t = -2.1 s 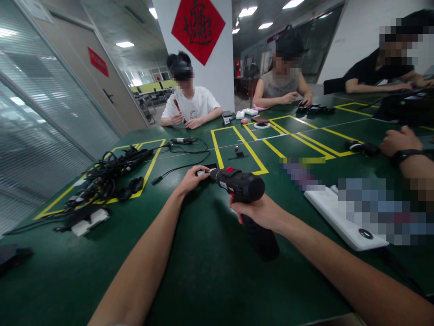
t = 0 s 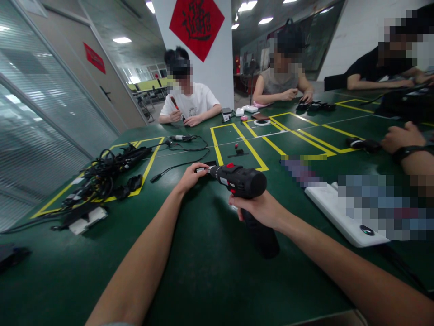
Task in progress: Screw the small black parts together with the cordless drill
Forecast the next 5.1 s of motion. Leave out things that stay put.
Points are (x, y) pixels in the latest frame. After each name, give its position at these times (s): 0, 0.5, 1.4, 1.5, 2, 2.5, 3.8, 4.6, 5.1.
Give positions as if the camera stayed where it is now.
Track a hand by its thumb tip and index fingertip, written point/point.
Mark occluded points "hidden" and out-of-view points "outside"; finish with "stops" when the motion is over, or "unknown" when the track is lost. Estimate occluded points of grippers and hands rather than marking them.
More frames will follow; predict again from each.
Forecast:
right hand: (229, 202)/(231, 204) (224, 201)/(224, 194) (231, 208)/(233, 210) stops

